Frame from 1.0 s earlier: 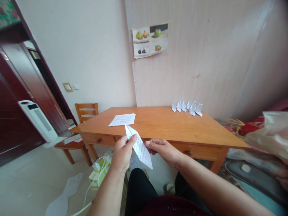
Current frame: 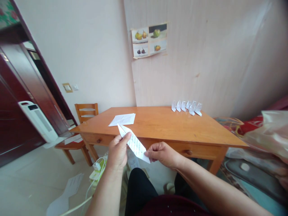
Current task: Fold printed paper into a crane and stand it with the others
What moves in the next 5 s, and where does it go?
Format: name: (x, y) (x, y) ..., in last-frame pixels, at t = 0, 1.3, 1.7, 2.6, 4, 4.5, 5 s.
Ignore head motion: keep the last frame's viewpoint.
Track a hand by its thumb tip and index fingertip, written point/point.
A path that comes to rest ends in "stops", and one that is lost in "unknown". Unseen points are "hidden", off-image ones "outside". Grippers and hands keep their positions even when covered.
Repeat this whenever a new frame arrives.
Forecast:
folded printed paper: (135, 144) (148, 152) (148, 156) (149, 154) (151, 157) (152, 157) (154, 156)
left hand: (132, 134)/(130, 132) (143, 137)/(145, 138) (134, 131)/(136, 132) (145, 140)/(147, 143) (152, 144)/(153, 144) (153, 144)/(153, 142) (155, 144)/(155, 146)
right hand: (145, 154)/(150, 160) (147, 151)/(149, 156) (147, 157)/(151, 161) (155, 144)/(153, 147) (154, 154)/(150, 152) (155, 155)/(149, 153) (154, 150)/(154, 153)

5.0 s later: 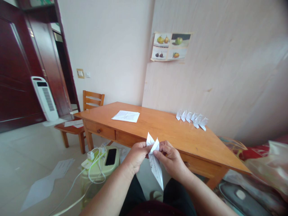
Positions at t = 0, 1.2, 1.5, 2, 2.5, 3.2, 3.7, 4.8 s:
folded printed paper: (154, 158) (157, 157) (156, 156) (156, 155) (157, 157) (158, 156) (158, 156) (158, 146)
left hand: (157, 146)/(157, 149) (154, 152)/(158, 149) (157, 151)/(160, 145) (157, 151)/(159, 144) (157, 152)/(160, 146) (157, 151)/(160, 147) (159, 152)/(160, 145) (160, 149)/(158, 150)
right hand: (156, 152)/(155, 156) (157, 150)/(158, 152) (158, 148)/(159, 151) (160, 151)/(158, 151) (160, 149)/(162, 158) (160, 151)/(163, 158) (161, 150)/(163, 156) (162, 149)/(165, 143)

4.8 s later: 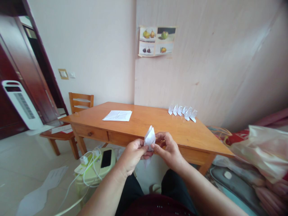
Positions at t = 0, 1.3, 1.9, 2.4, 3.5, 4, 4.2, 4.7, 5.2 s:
folded printed paper: (149, 143) (153, 144) (150, 145) (148, 143) (147, 143) (147, 143) (148, 142) (148, 144) (151, 149)
left hand: (152, 146)/(150, 146) (154, 157)/(155, 152) (152, 150)/(152, 147) (150, 146)/(150, 145) (148, 146)/(148, 143) (149, 146)/(149, 143) (151, 145)/(151, 143) (151, 145)/(151, 144) (153, 147)/(153, 147)
right hand: (153, 145)/(156, 139) (153, 143)/(154, 146) (157, 142)/(157, 131) (152, 149)/(152, 148) stops

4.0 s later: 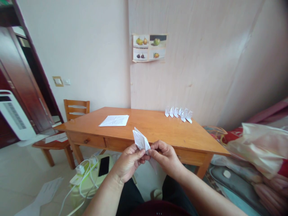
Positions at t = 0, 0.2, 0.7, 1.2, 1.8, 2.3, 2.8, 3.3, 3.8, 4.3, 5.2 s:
folded printed paper: (144, 147) (145, 146) (145, 148) (148, 154) (151, 158) (152, 159) (152, 160) (152, 160) (152, 160) (149, 158) (150, 160)
left hand: (146, 150)/(146, 148) (147, 150)/(148, 147) (148, 150)/(148, 149) (150, 151)/(151, 151) (155, 157)/(154, 159) (154, 157)/(155, 156) (156, 157)/(156, 158) (156, 157)/(156, 157) (155, 157)/(152, 161) (151, 153)/(150, 155) (152, 155)/(152, 157)

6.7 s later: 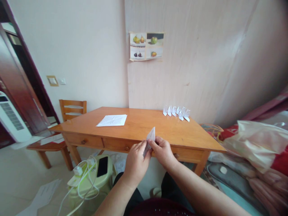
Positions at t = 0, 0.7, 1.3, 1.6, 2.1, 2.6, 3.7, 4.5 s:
folded printed paper: (149, 143) (142, 150) (146, 156) (147, 157) (143, 156) (144, 159) (145, 147) (144, 146)
left hand: (152, 150)/(152, 142) (143, 146)/(145, 146) (147, 148)/(150, 148) (148, 149)/(151, 147) (144, 148)/(146, 147) (145, 149)/(147, 147) (144, 154)/(149, 153) (147, 153)/(150, 149)
right hand: (149, 139)/(151, 147) (148, 142)/(148, 146) (148, 145)/(150, 150) (149, 142)/(150, 148) (153, 159)/(143, 149) (151, 160)/(144, 153) (146, 153)/(149, 156) (151, 145)/(152, 153)

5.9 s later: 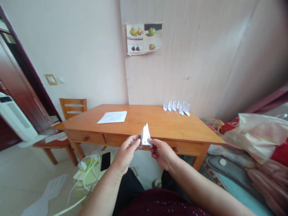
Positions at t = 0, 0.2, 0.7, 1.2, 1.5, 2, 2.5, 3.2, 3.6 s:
folded printed paper: (145, 136) (146, 136) (145, 137) (143, 144) (146, 146) (144, 144) (144, 147) stops
left hand: (141, 140)/(143, 137) (141, 145)/(142, 139) (142, 144)/(142, 143) (141, 142)/(140, 146) (142, 145)/(143, 145) (144, 148)/(144, 147) (146, 149)/(146, 147) (145, 150)/(147, 149) (142, 149)/(145, 148)
right hand: (149, 140)/(150, 144) (150, 140)/(150, 142) (150, 138)/(149, 146) (147, 143)/(148, 145) (148, 142)/(149, 149) (147, 143)/(145, 149) (147, 145)/(145, 151) (147, 147)/(143, 151) (145, 154)/(143, 150)

